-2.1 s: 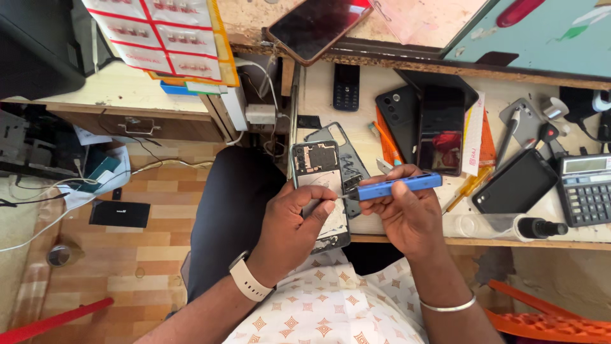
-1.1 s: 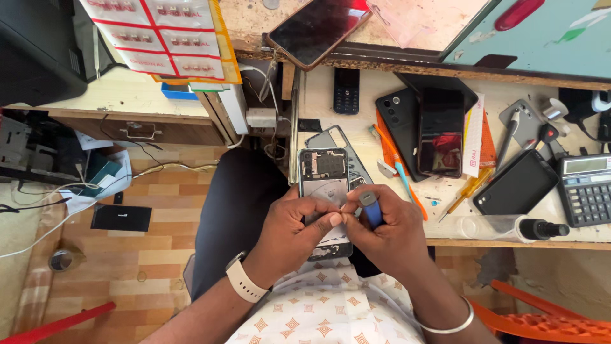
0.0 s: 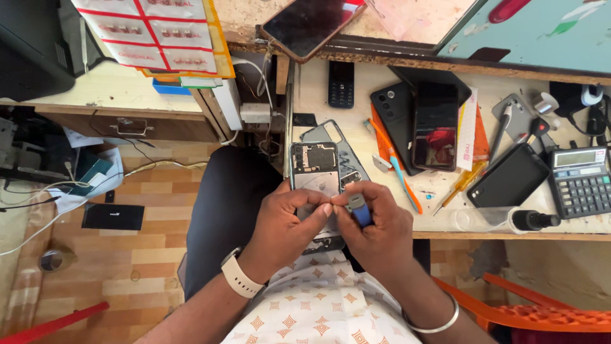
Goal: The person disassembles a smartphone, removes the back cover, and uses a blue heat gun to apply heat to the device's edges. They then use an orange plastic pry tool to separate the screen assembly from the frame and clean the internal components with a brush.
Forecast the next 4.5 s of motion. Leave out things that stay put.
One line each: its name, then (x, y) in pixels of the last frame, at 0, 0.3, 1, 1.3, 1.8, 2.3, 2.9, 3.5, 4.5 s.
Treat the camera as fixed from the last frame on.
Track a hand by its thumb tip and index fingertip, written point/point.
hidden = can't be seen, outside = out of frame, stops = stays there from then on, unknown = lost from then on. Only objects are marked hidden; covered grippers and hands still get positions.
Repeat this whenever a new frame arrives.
blue pen-shaped electric tool: (361, 210) (355, 217) (342, 223) (339, 224) (343, 220) (368, 198) (372, 195) (372, 196) (357, 196)
left hand: (329, 209)/(329, 203) (328, 210)/(328, 204) (335, 216)/(329, 208) (339, 221)/(330, 209) (336, 219)/(329, 213) (337, 211)/(332, 204) (338, 215)/(335, 205) (337, 214)/(336, 203) (332, 206)/(333, 198)
right hand: (340, 207)/(353, 188) (336, 213)/(347, 191) (331, 219)/(341, 200) (333, 218)/(342, 203) (339, 220)/(347, 202) (343, 208)/(356, 193) (346, 207)/(360, 194) (345, 207)/(361, 189) (335, 203)/(353, 189)

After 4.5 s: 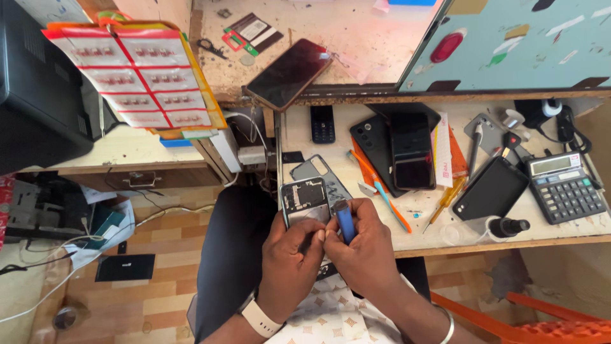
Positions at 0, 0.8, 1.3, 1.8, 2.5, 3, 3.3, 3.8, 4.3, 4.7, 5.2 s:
opened smartphone with exposed internals: (309, 226) (310, 227) (312, 229) (314, 229) (309, 229) (301, 227) (287, 227) (294, 227) (296, 226) (299, 226) (302, 228)
blue pen-shaped electric tool: (345, 222) (346, 222) (346, 226) (349, 226) (353, 222) (348, 217) (366, 173) (376, 189) (373, 190) (369, 208) (367, 213)
left hand: (322, 233)/(322, 226) (320, 233)/(322, 226) (323, 236)/(324, 229) (322, 237)/(323, 232) (310, 227)/(316, 227) (307, 229)/(310, 223) (284, 228)/(289, 219) (296, 229)/(296, 217) (305, 230)/(302, 216) (315, 233)/(310, 220) (315, 236)/(309, 232)
right hand: (325, 230)/(340, 215) (325, 232)/(339, 221) (327, 234)/(341, 223) (330, 235)/(340, 222) (333, 232)/(334, 219) (338, 221)/(340, 211) (360, 177)/(372, 187) (366, 192)/(372, 182) (359, 194)/(366, 184) (365, 210)/(365, 198) (362, 218)/(361, 203)

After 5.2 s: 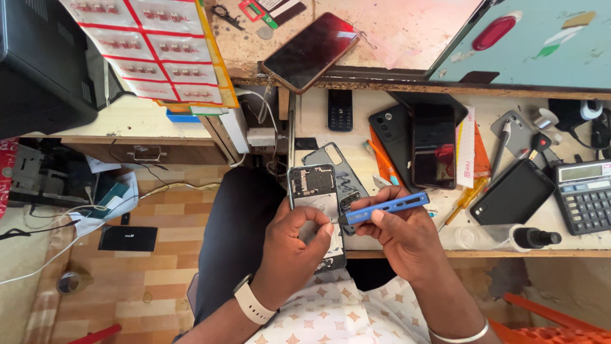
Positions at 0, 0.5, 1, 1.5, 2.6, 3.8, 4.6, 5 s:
blue pen-shaped electric tool: (386, 207) (389, 211) (390, 208) (394, 203) (377, 180) (371, 177) (367, 171) (371, 171)
left hand: (330, 227)/(324, 222) (330, 225)/(328, 221) (333, 225)/(329, 217) (328, 225)/(322, 189) (327, 229)/(304, 170) (326, 229)/(302, 169) (327, 232)/(306, 171) (328, 232)/(306, 171)
right hand: (380, 212)/(379, 197) (381, 220)/(389, 199) (381, 217)/(389, 196) (379, 211)/(395, 193) (363, 187)/(380, 172) (355, 186)/(374, 168) (352, 182)/(367, 161) (357, 181)/(374, 161)

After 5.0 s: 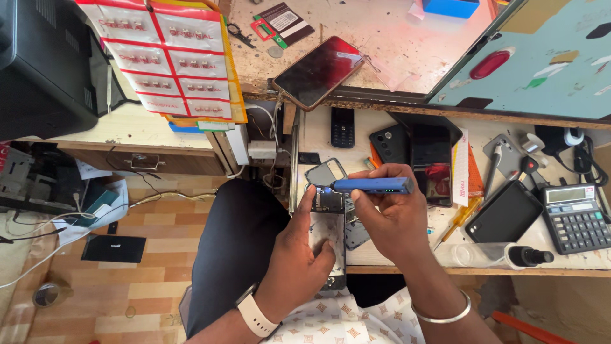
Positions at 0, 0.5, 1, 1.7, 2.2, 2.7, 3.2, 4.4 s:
blue pen-shaped electric tool: (369, 185) (366, 186) (357, 180) (370, 184) (366, 183) (359, 179) (358, 179) (395, 162)
right hand: (356, 195)/(372, 176) (352, 196)/(366, 177) (343, 190)/(355, 171) (356, 194)/(372, 175) (351, 194)/(366, 176) (344, 190)/(357, 173) (344, 190)/(356, 172) (375, 181)/(388, 158)

